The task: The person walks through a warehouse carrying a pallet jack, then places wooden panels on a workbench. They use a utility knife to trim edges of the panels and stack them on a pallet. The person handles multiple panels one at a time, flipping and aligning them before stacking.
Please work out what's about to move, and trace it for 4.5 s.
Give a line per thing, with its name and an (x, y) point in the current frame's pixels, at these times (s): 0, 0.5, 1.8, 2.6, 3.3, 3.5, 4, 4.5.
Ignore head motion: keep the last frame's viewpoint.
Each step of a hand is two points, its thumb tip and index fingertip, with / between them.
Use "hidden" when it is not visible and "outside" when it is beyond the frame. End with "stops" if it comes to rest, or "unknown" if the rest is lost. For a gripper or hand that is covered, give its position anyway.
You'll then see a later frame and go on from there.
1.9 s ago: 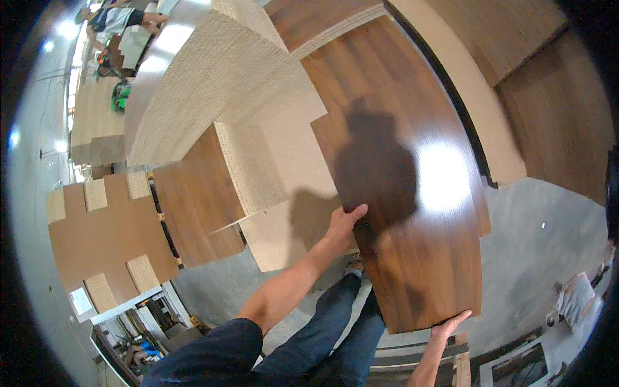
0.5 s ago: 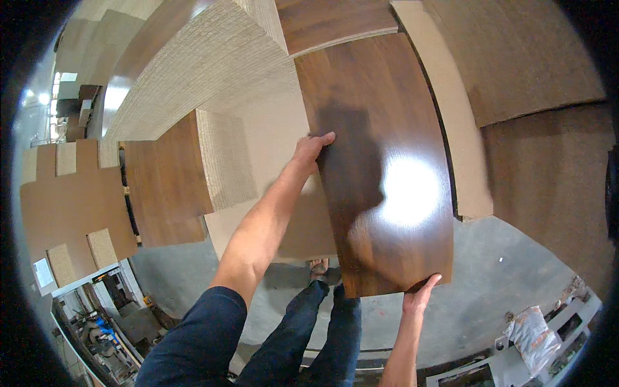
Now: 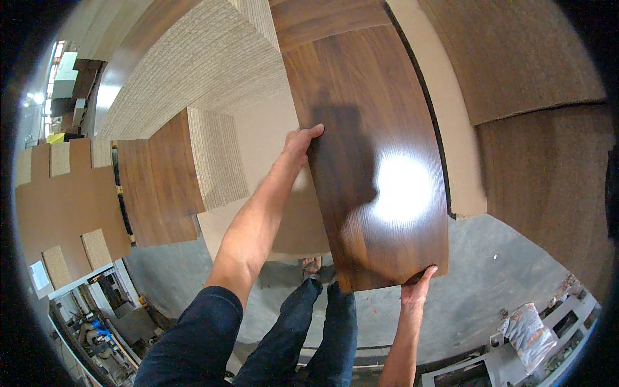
brown wood-grain panel: (372, 160) (374, 159) (386, 165) (377, 161) (379, 154) (381, 147) (382, 144) (388, 145)
left hand: (322, 126)/(320, 131) (325, 125)/(324, 131) (346, 257)/(343, 251) (351, 254)/(347, 248) (360, 252)/(358, 248) (362, 251)/(360, 246) (320, 101)/(322, 112) (328, 107)/(330, 116)
right hand: (438, 269)/(424, 257) (440, 267)/(426, 256) (437, 253)/(443, 246) (441, 257)/(445, 248) (442, 259)/(444, 257) (446, 257)/(447, 252) (432, 87)/(432, 93) (438, 86)/(437, 95)

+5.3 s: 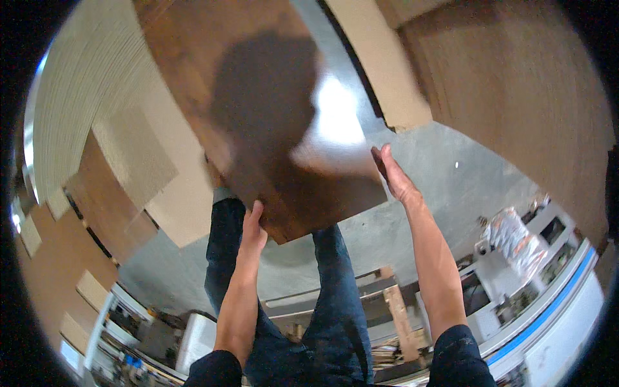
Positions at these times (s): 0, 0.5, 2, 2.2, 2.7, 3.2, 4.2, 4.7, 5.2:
brown wood-grain panel: (276, 121) (284, 120) (287, 114) stops
brown wood-grain panel: hidden hidden hidden hidden (438, 372) (438, 372) (438, 372) (438, 372) (400, 373)
left hand: (257, 202)/(265, 195) (246, 198)/(261, 189) (231, 200)/(248, 201) (231, 213)/(237, 211) (312, 269)/(309, 264) (309, 320)/(305, 315) (340, 385)/(346, 377) (368, 373)/(371, 368) (386, 374)/(388, 369)
right hand: (386, 146)/(379, 150) (376, 156)/(370, 157) (402, 207)/(385, 201) (374, 265)/(364, 268) (361, 364)/(364, 353) (346, 383)/outside outside (357, 386)/(355, 381) (343, 382)/(336, 379)

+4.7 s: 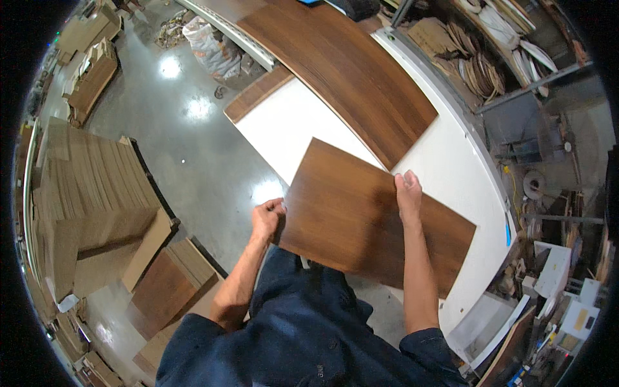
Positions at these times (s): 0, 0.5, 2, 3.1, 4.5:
brown wood-grain panel: (372, 218) (362, 210) hidden hidden hidden
brown wood-grain panel: (353, 82) (386, 84) (389, 234) (382, 221) hidden
brown wood-grain panel: (230, 9) (230, 9) (230, 9) (230, 9) (431, 230)
left hand: (282, 207)/(282, 200) (279, 177)/(278, 173) (355, 288)/(353, 277) (295, 190)/(285, 182) (320, 228)/(321, 227)
right hand: (397, 175)/(408, 171) (450, 175)/(452, 184) (436, 289)/(438, 289) (446, 280)/(457, 279) (432, 271)/(428, 274)

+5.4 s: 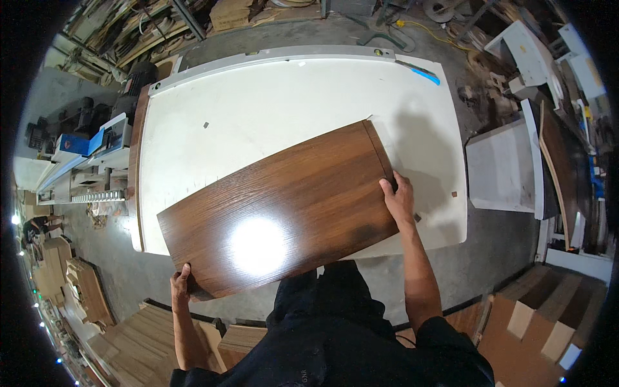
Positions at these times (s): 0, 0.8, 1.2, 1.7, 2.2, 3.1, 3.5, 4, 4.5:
brown wood-grain panel: (280, 211) (373, 210) (412, 205) (465, 188) (470, 187) (467, 185) (466, 187) stops
blue utility knife: (421, 73) (421, 73) (421, 73) (425, 74) (461, 102) (476, 125) (472, 128) (466, 127) (459, 122)
left hand: (187, 265)/(192, 269) (245, 255)/(241, 255) (265, 209)/(251, 204) (425, 69)/(405, 63) (450, 100)/(456, 88) (466, 134)/(469, 137) (463, 135)/(466, 140) (459, 138)/(461, 141) (452, 130)/(453, 132)
right hand: (384, 181)/(395, 172) (454, 206)/(456, 199) (473, 200)/(472, 194) (465, 156)/(462, 146) (466, 180)/(471, 165) stops

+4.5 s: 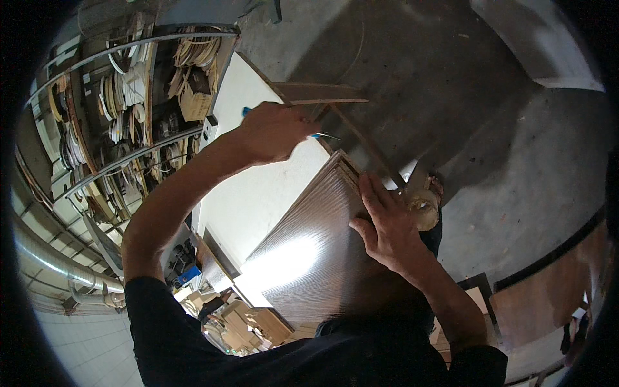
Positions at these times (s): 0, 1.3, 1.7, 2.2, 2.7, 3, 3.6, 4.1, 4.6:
brown wood-grain panel: (324, 256) (328, 259) (309, 267) (334, 244) (295, 286) (295, 286) hidden hidden hidden
brown wood-grain panel: hidden (219, 265) (219, 265) (220, 266) (231, 283) (259, 301) (284, 297) stops
blue utility knife: (288, 126) (262, 147) stops
left hand: (298, 141)/(315, 127) (280, 283)/(284, 287) (273, 290)/(278, 294) (237, 274)/(241, 270) (254, 295)/(256, 287) (300, 312)/(303, 305) (323, 315)/(329, 312) (310, 311)/(315, 312) (276, 308)/(276, 307)
right hand: (355, 222)/(368, 177) (433, 186)/(457, 165) (384, 209)/(399, 196) (370, 217)/(380, 197) (282, 280)/(283, 263) (296, 293)/(296, 273) (343, 271)/(362, 251) (346, 279)/(359, 259) (355, 277)/(362, 252)

